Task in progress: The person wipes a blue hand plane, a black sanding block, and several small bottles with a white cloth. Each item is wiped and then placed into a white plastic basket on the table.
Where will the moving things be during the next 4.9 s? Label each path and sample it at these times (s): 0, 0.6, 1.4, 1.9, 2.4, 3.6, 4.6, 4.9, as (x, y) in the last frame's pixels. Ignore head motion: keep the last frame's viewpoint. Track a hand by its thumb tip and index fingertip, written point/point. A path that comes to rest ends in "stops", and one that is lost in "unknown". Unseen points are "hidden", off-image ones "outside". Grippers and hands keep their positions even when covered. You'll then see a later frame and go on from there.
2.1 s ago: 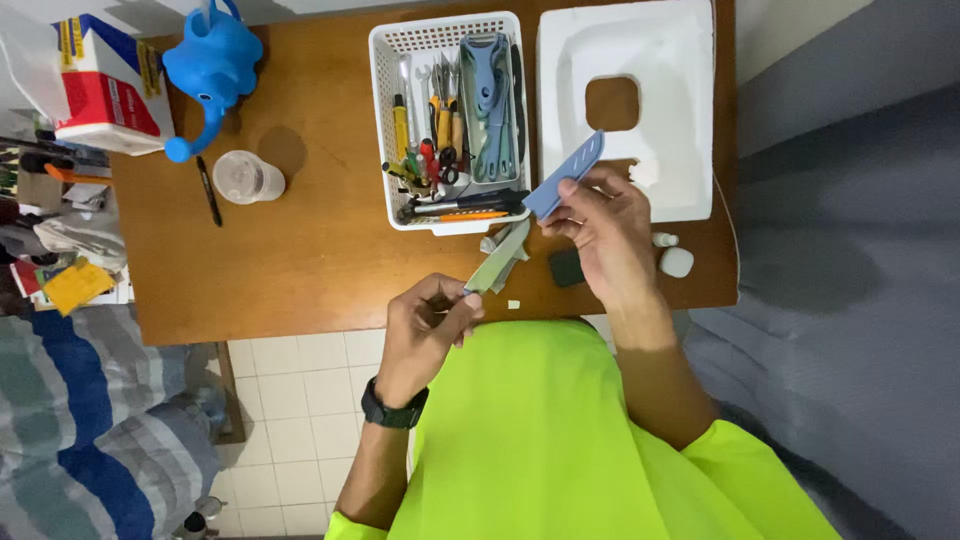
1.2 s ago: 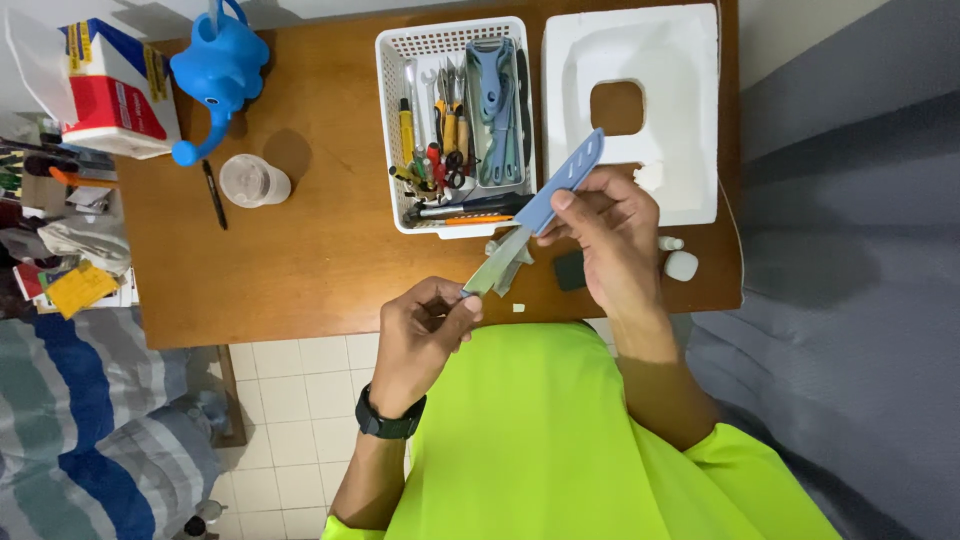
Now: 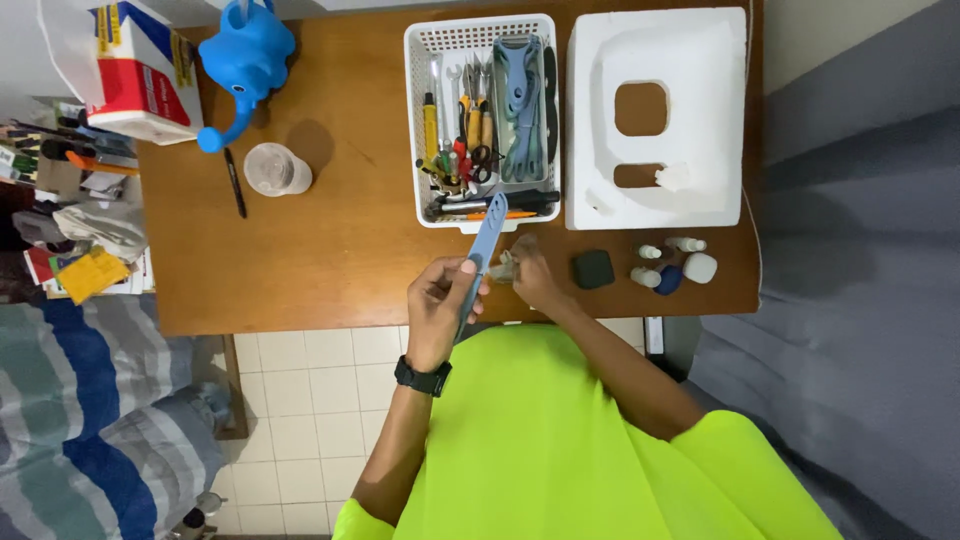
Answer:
knife with pale green blade and blue handle: (471, 291) (481, 286) (493, 281) (498, 269) (504, 259) (481, 225) (481, 225) (479, 236)
blue slotted knife sheath: (487, 233) (504, 252) (525, 208) (507, 195) (500, 186) (456, 195) (437, 183) (421, 189)
white cloth: (506, 268) (519, 208) (516, 249) (507, 248) (489, 258) (495, 281) (507, 283) (513, 280)
left hand: (470, 264)/(477, 264) (484, 275)/(492, 286) (502, 275)/(511, 277) (494, 270)/(503, 265) (502, 252)/(507, 251) (475, 220)/(486, 217) (474, 207)/(481, 213) (462, 211)/(467, 212)
right hand: (515, 242)/(514, 250) (536, 220)/(552, 209) (519, 235)/(507, 246) (505, 250)/(500, 272) (530, 244)/(510, 222) (487, 263)/(479, 246) (513, 257)/(506, 239) (510, 264)/(508, 248)

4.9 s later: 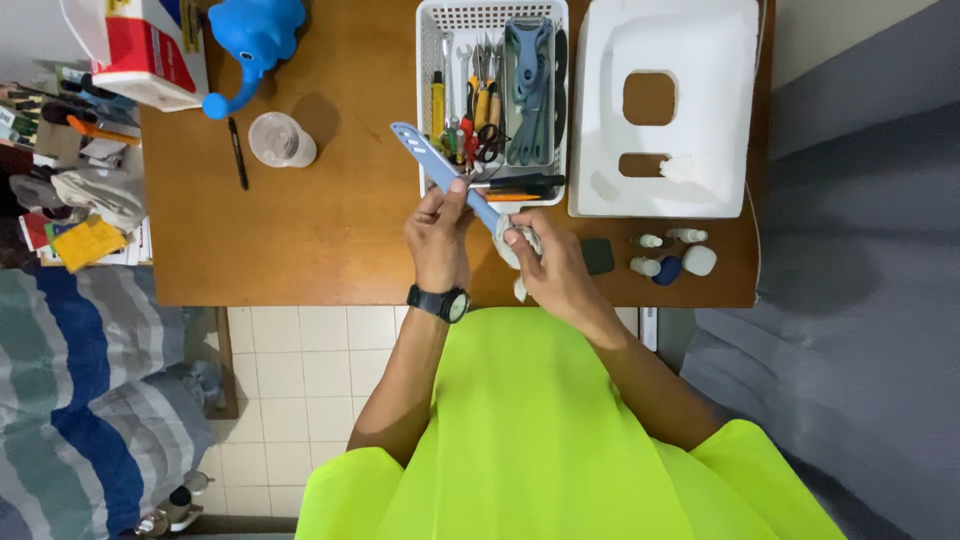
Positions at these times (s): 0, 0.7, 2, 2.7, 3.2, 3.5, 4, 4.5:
knife with pale green blade and blue handle: (480, 207) (478, 221) (464, 274) (488, 266) (555, 180) (552, 126) (537, 104) (535, 112)
blue slotted knife sheath: (425, 156) (435, 178) (486, 248) (502, 207) (557, 124) (554, 88) (539, 73) (537, 83)
white cloth: (513, 246) (506, 250) (516, 220) (505, 217) stops
left hand: (465, 180)/(469, 183) (468, 202)/(482, 198) (472, 272)/(476, 284) (498, 231)/(503, 241) (537, 185)/(531, 168) (544, 202)/(538, 163) (541, 198)/(532, 172) (529, 210)/(532, 174)
right hand: (510, 236)/(509, 221) (492, 244)/(492, 234) (533, 217)/(536, 203) (515, 238)/(515, 231) (552, 180)/(558, 171) (552, 128)/(561, 121) (533, 113)/(536, 121) (531, 124)/(530, 129)

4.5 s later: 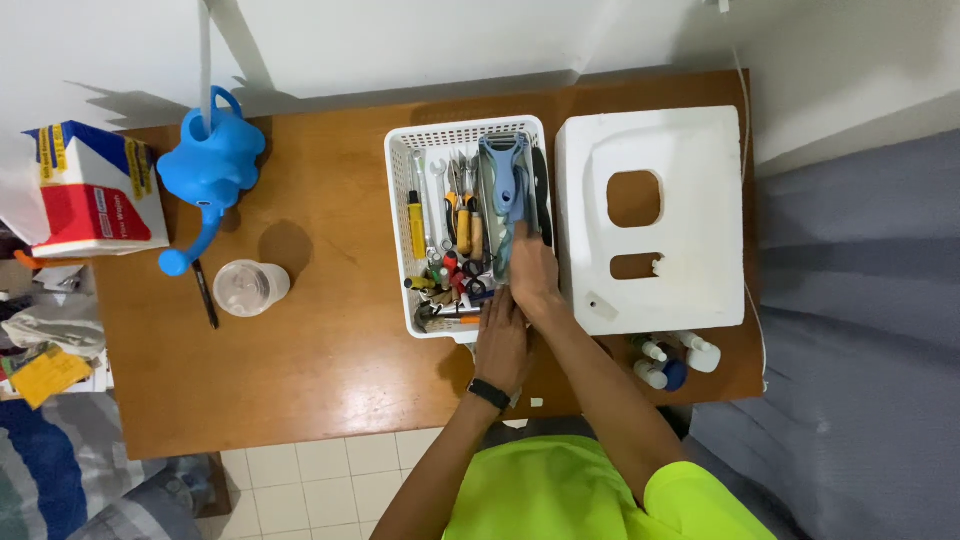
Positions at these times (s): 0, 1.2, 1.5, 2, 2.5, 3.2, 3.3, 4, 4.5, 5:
white cloth: (514, 396) (514, 396) (514, 396) (514, 396) (514, 396) (480, 375) (473, 402) (527, 483) (581, 496) (609, 492)
black square block: (596, 367) (596, 367) (596, 367) (599, 362) (532, 415) (439, 427) (441, 426) (535, 450) (555, 469) (542, 465)
left hand: (526, 335)/(525, 297) (537, 423)/(545, 409) (578, 425)/(575, 413) (574, 406)/(569, 381) (514, 398)/(522, 384) (414, 410)/(437, 400) (418, 404)/(447, 399) (525, 421)/(544, 416) (571, 447)/(564, 433) (546, 438)/(545, 423)
right hand: (518, 246)/(519, 250) (575, 439)/(568, 427) (679, 424)/(681, 412) (596, 377)/(587, 355) (540, 447)/(528, 400) (494, 381)/(494, 378) (509, 388)/(508, 387) (551, 456)/(553, 447) (590, 449)/(578, 444) (629, 409)/(612, 416)

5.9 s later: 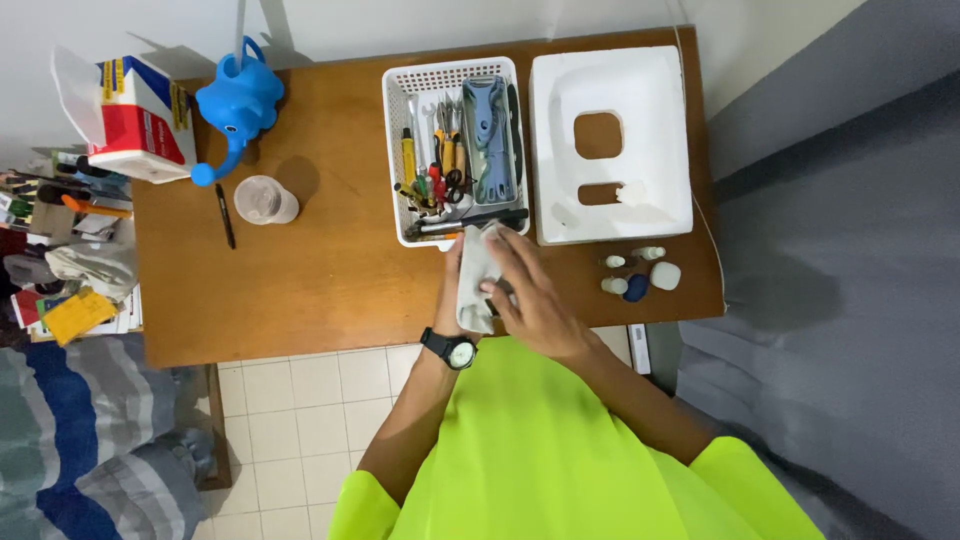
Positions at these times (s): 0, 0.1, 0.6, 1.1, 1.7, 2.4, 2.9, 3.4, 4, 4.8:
white cloth: (477, 279) (476, 282) (485, 268) (482, 254) (509, 236) (498, 237) (505, 236) (525, 226) (499, 224) (480, 242)
black square block: (487, 296) (486, 296) (482, 294) (488, 285) (497, 272) (503, 276) (486, 257) (518, 267) hidden hidden
left hand: (473, 239)/(495, 242) (476, 243)/(497, 243) (483, 253)/(489, 250) (466, 255)/(463, 247) (504, 254)/(502, 250) (494, 259)/(500, 253) (499, 255)/(486, 235) (526, 280)/(504, 254) (495, 221)/(492, 216) (477, 241)/(486, 226)
right hand: (491, 282)/(485, 241) (480, 277)/(476, 239) (496, 256)/(488, 258) (490, 259)/(487, 248) (520, 246)/(508, 228) (508, 251)/(499, 242) (518, 257)/(516, 238) (551, 218)/(541, 245) (491, 250)/(517, 207) (480, 274)/(480, 236)

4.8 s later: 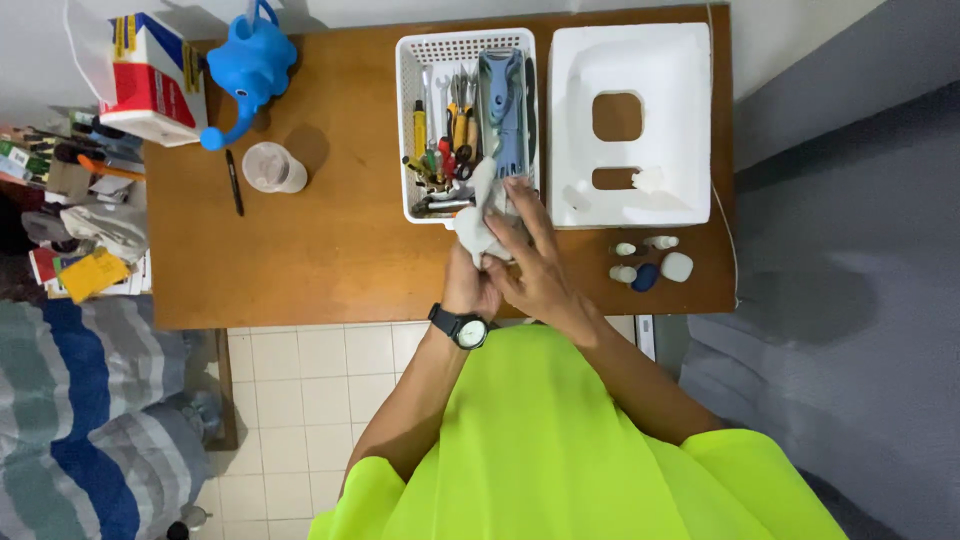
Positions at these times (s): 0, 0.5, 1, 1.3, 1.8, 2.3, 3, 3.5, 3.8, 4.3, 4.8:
white cloth: (483, 218) (505, 207) (506, 218) (532, 202) (515, 212) (491, 232) (483, 229) (457, 244) (482, 232) (444, 246) (439, 250)
black square block: hidden (486, 229) (479, 241) (513, 240) (490, 243) (488, 267) (453, 242) (436, 246) (461, 249) (438, 270) (423, 254)
left hand: (482, 218)/(493, 203) (503, 227)/(486, 223) (507, 232)/(482, 214) (516, 235)/(505, 221) (502, 233)/(481, 215) (486, 236)/(492, 241) (449, 240)/(447, 234) (433, 239)/(443, 247) (456, 247)/(448, 221) (448, 259)/(451, 240) (427, 230)/(445, 235)
right hand: (482, 251)/(484, 211) (526, 227)/(511, 200) (519, 236)/(516, 206) (548, 218)/(559, 192) (522, 220)/(513, 223) (502, 247)/(495, 230) (483, 263)/(479, 269) (459, 275)/(472, 290) (490, 242)/(467, 242) (447, 262)/(443, 240) (457, 278)/(444, 251)

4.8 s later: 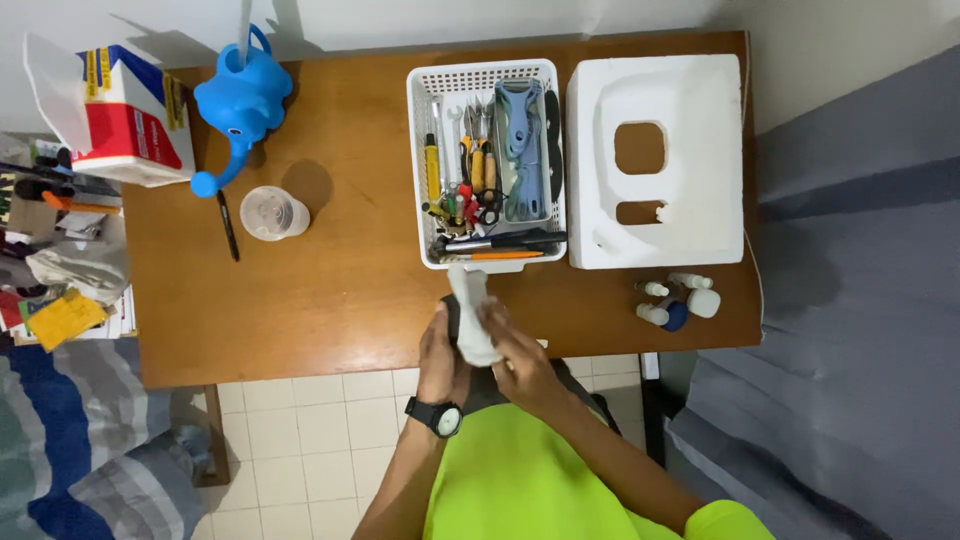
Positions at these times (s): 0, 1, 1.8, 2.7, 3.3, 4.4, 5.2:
white cloth: (473, 315) (543, 293) stops
black square block: (454, 320) (532, 335) (535, 188) (516, 170) stops
small white bottle with rounded square top: (703, 301) (703, 301) (703, 301) (703, 301) (703, 301) (696, 300) (564, 352)
left hand: (458, 294)/(474, 292) (538, 327)/(504, 308) (541, 229)/(522, 213) (530, 233)/(519, 221) (568, 309)/(565, 295) (637, 361)/(629, 350) (548, 334)/(566, 328)
right hand: (494, 347)/(479, 318) (548, 362)/(546, 317) (538, 212)/(541, 161) (526, 185)/(520, 145) (597, 326)/(594, 311) (698, 321)/(712, 289) (579, 387)/(574, 345)

